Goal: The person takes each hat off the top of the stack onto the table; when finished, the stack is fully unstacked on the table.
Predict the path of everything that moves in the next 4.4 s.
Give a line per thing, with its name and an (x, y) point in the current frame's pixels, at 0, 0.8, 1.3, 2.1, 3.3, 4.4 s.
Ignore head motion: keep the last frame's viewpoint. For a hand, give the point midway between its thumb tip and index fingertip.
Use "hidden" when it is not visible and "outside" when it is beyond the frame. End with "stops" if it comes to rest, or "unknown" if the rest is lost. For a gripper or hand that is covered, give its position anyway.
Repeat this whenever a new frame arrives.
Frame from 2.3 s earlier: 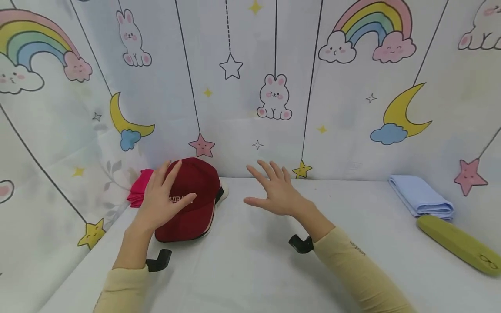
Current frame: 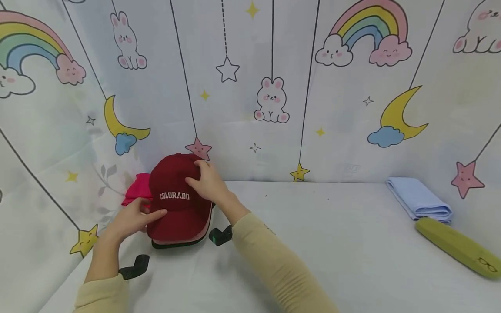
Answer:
dark red COLORADO cap: (179, 197) (220, 182) (248, 186) (243, 193) (248, 189) (248, 189)
left hand: (158, 209) (204, 194) (231, 197) (231, 201) (173, 177) (157, 198)
right hand: (192, 170) (237, 158) (264, 165) (260, 178) (256, 189) (226, 170)

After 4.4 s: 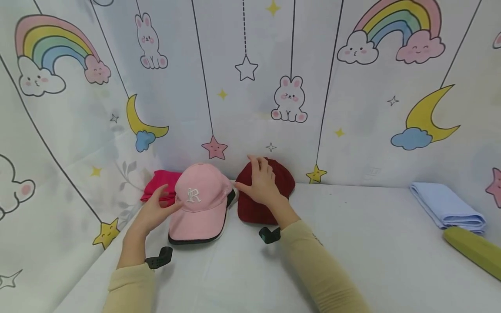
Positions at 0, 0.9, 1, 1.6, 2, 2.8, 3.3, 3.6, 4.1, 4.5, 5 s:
pink cap with letter R: (200, 200) (199, 199) (199, 199) (200, 199) (198, 196) (197, 192) (200, 183) (204, 177) (219, 169) (239, 168) (277, 168)
left hand: (175, 195) (180, 207) (180, 207) (179, 211) (178, 208) (175, 200) (176, 189) (182, 184) (199, 178) (219, 176) (258, 173)
right hand: (243, 170) (215, 188) (215, 189) (214, 193) (212, 191) (212, 186) (216, 175) (222, 169) (238, 160) (258, 161) (298, 161)

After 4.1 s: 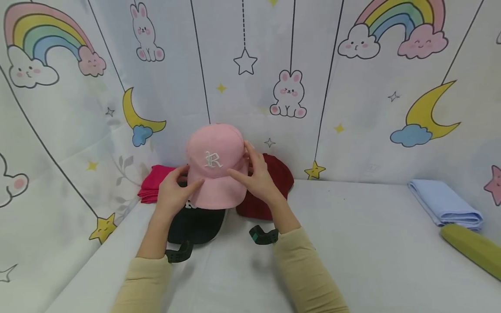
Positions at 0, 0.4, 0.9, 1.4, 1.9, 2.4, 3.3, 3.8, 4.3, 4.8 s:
pink cap with letter R: (216, 165) (236, 165) (275, 166) (313, 168) (328, 179) (324, 189) (320, 192) (320, 192) (319, 191) (316, 188)
left hand: (197, 174) (217, 172) (256, 170) (292, 173) (306, 185) (304, 196) (288, 184) (282, 166) (263, 166) (221, 174)
right hand: (236, 156) (256, 157) (297, 158) (337, 160) (350, 169) (344, 181) (334, 188) (332, 189) (331, 186) (329, 184)

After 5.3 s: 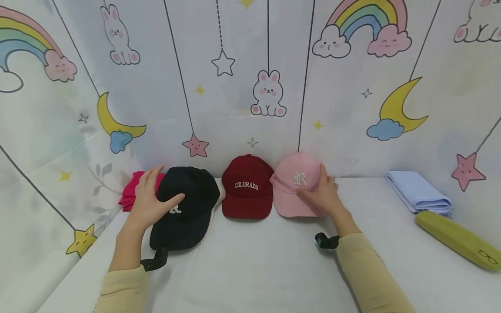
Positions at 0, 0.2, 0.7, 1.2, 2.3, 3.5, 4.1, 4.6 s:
black cap with letter R: (186, 207) (186, 207) (186, 207) (186, 207) (182, 209) (187, 184) (220, 173) (258, 165)
left hand: (172, 181) (168, 183) (164, 188) (160, 196) (162, 215) (163, 188) (195, 176) (232, 168)
right hand: (313, 177) (312, 171) (270, 169) (219, 178) (196, 204) (205, 176) (239, 164) (278, 158)

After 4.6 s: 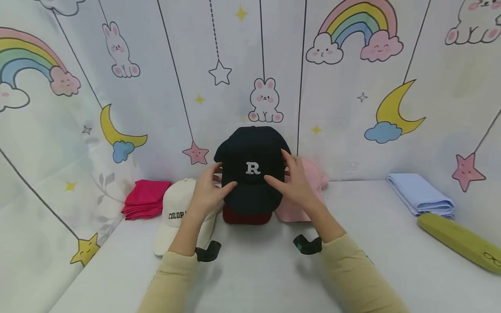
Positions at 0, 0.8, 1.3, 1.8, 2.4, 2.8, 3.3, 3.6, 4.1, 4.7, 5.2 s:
black cap with letter R: (252, 170) (319, 166) (357, 172) (366, 189) (362, 197) (361, 196) (359, 195) (357, 194) (352, 191) stops
left hand: (230, 173) (295, 169) (333, 176) (344, 192) (342, 201) (322, 196) (285, 193) (268, 192) (236, 192) (189, 191) (170, 195)
right hand: (275, 163) (345, 156) (382, 160) (391, 174) (381, 189) (378, 192) (377, 191) (374, 189) (367, 185) (365, 182) (349, 166)

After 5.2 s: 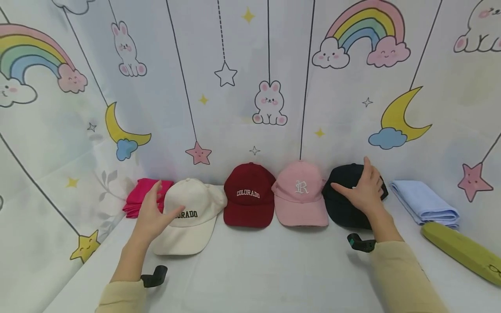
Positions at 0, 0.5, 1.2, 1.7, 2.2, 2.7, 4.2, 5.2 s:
cream COLORADO cap: (189, 216) (189, 216) (189, 216) (189, 216) (185, 215) (184, 215) (190, 204) (195, 199)
left hand: (172, 195) (169, 202) (164, 209) (163, 216) (164, 220) (165, 221) (174, 210) (180, 204)
right hand: (353, 171) (296, 164) (218, 179) (204, 201) (203, 211) (201, 210) (206, 202) (211, 199)

